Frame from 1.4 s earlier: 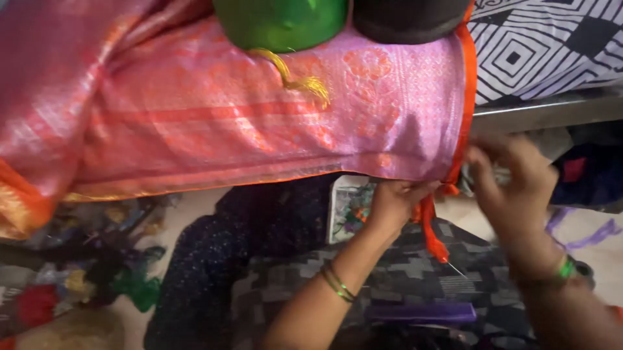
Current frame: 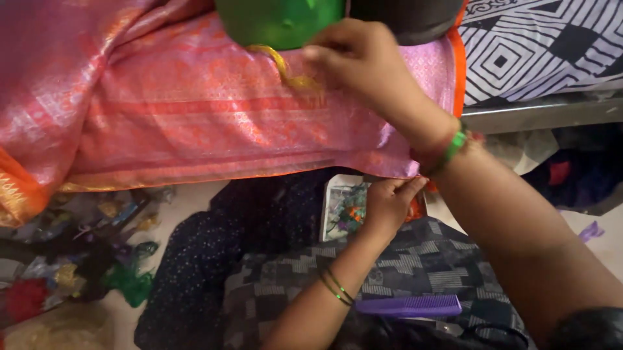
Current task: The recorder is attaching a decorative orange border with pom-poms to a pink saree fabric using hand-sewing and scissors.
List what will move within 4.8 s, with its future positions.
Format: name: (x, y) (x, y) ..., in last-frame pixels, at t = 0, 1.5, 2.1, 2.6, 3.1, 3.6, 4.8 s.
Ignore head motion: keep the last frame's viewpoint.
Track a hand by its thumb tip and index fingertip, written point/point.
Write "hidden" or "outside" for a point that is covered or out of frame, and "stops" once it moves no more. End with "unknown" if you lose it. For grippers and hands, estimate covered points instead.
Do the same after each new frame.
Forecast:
pink saree with orange border: (238, 107) (278, 112) stops
orange thread bundle with needle: (416, 207) hidden (400, 204) (401, 220) (400, 226) (399, 233) (409, 208)
left hand: (423, 180)/(422, 178) (413, 192)/(418, 195) (403, 177)/(406, 181) (415, 184)/(413, 189) (406, 177)/(405, 181) (416, 189)/(418, 200) (416, 181)/(416, 187)
right hand: (309, 53)/(310, 48) (416, 232)/(403, 197) (487, 249)/(481, 217) (476, 234)/(468, 211) outside (417, 235)/(407, 200) (412, 223)/(418, 206)

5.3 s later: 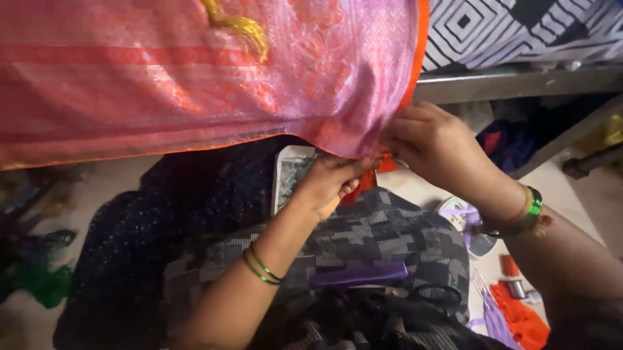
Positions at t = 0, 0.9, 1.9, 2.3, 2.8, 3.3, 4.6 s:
pink saree with orange border: (214, 73) (191, 74) (199, 70) (193, 70) (217, 65) (221, 66) (225, 67)
orange thread bundle with needle: (358, 188) (350, 182) hidden hidden hidden hidden (356, 173)
left hand: (369, 161)/(375, 158) (350, 152)/(352, 149) (352, 158)/(348, 158) (355, 158)/(353, 154) (357, 162)/(356, 157) (364, 155)/(361, 154) (350, 151)/(345, 149)
right hand: (390, 148)/(388, 139) (351, 139)/(338, 130) (356, 157)/(338, 147) (353, 147)/(354, 136) (380, 163)/(367, 155) (371, 142)/(368, 131) (373, 154)/(371, 158)

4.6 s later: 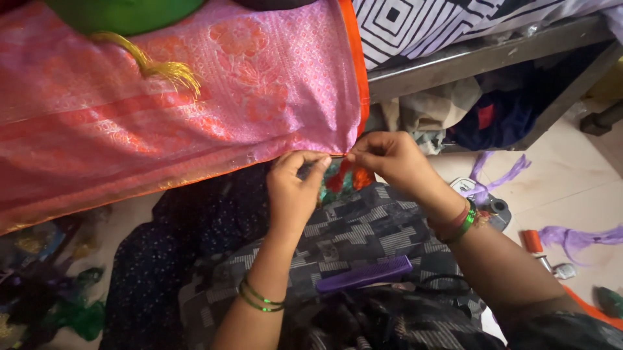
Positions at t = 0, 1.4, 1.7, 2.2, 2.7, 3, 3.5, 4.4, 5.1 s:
pink saree with orange border: (185, 102) (170, 106) (182, 107) (184, 104) (160, 113) stops
orange thread bundle with needle: (337, 180) (349, 186) (356, 180) (353, 185) (339, 186) (339, 186) (341, 185) (346, 184) (356, 175)
left hand: (326, 159)/(321, 158) (338, 171)/(339, 168) (350, 182)/(349, 178) (341, 166)/(358, 145) (326, 162)/(326, 163) (332, 161)/(329, 164) (344, 163)/(340, 159) (343, 173)/(341, 171) (353, 181)/(352, 175)
right hand: (352, 157)/(351, 160) (351, 175)/(345, 162) (357, 153)/(351, 147) (364, 171)/(363, 163) (371, 167)/(348, 163) (374, 165)/(354, 157) (351, 158)/(347, 153) (360, 173)/(351, 164) (371, 195)/(362, 190)

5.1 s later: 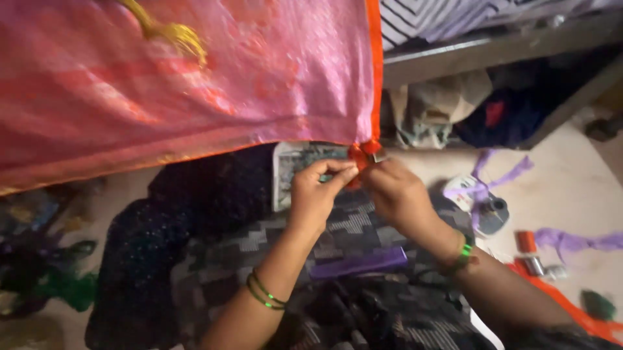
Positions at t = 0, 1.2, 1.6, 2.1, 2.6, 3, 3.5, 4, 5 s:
pink saree with orange border: (195, 78) (195, 78) (195, 78) (167, 93) (188, 94) (188, 94) (188, 94) (188, 94) (215, 90)
orange thread bundle with needle: (356, 165) (344, 157) (351, 177) (330, 167) (342, 159) (343, 169) (340, 180) (302, 243) (448, 161)
black-handled scissors: (414, 278) (438, 212) (428, 205) (438, 191) (420, 165) (380, 156) (387, 166) (397, 259) (405, 266)
left hand: (353, 171)/(352, 166) (344, 159)/(346, 160) (329, 156)/(328, 156) (340, 132)/(340, 118) (339, 150)/(341, 146) (343, 156)/(345, 150) (338, 161)/(342, 158) (295, 262)/(303, 260) (358, 128)/(377, 122)
right hand: (371, 186)/(361, 181) (464, 259)/(470, 255) (451, 236)/(444, 229) (461, 227)/(466, 218) (444, 208)/(441, 167) (416, 194)/(423, 153) (423, 200)/(431, 177) (428, 263)/(422, 258) (433, 152)/(433, 146)

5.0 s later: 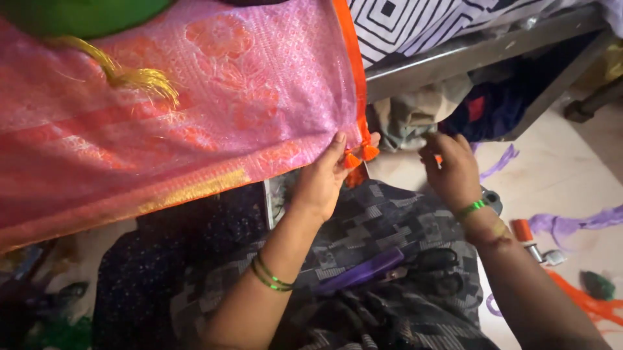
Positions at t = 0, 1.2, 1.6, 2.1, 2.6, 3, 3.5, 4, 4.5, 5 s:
pink saree with orange border: (185, 107) (176, 118) (167, 119) (166, 122) (157, 107) (158, 107) (149, 112) (149, 113) (148, 108) (166, 120)
orange thread bundle with needle: (437, 159) hidden (364, 192) (339, 195) (346, 184) (337, 200) (332, 198) (370, 114) (326, 193) (334, 192)
left hand: (340, 134)/(360, 126) (334, 173)/(333, 165) (332, 180)/(330, 168) (334, 177)/(330, 164) (335, 175)/(341, 171) (327, 167)/(341, 174) (322, 162)/(341, 163) (325, 166)/(334, 171) (320, 175)/(332, 175) (316, 165)/(324, 156)
right hand: (421, 152)/(420, 145) (363, 181)/(353, 173) (359, 177)/(354, 173) (356, 178)/(352, 174) (390, 159)/(394, 154) (345, 177)/(343, 175) (357, 134)/(365, 132) (469, 38)/(474, 21) (369, 219)/(352, 225) (335, 162)/(332, 171)

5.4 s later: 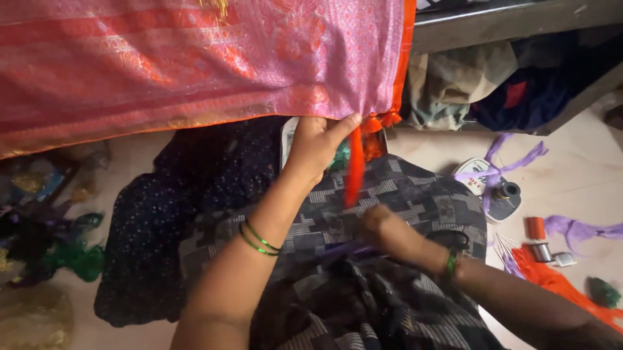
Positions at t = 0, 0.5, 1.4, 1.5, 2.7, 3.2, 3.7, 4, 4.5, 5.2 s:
pink saree with orange border: (204, 60) (193, 49) (176, 32) (176, 27) (158, 51) (154, 44) (182, 32) (185, 33) (193, 31) (194, 35)
orange thread bundle with needle: (355, 167) (367, 141) (337, 167) (354, 138) (370, 155) (373, 164) (357, 142) (355, 150) (351, 114) (363, 143)
purple comb: (343, 252) (341, 189) (363, 223) (355, 233) (372, 228) stops
thin gold thread strand: hidden hidden hidden hidden hidden hidden (459, 117) (417, 123) (394, 134) (363, 149)
left hand: (357, 117)/(354, 104) (353, 115)/(352, 120) (352, 119)/(359, 124) (352, 128)/(361, 134) (381, 122)/(384, 116) (375, 122)/(376, 129) (350, 113)/(353, 118) (349, 109)/(356, 106) (340, 106)/(344, 100) (353, 112)/(357, 113)
right hand: (366, 240)/(363, 234) (397, 180)/(372, 164) (395, 208)/(375, 193) (384, 219)/(369, 196) (303, 23)/outside (363, 73)/(375, 77) (479, 120)/(477, 118) (445, 136)/(445, 134) (523, 127)/(521, 130) (373, 160)/(376, 151)

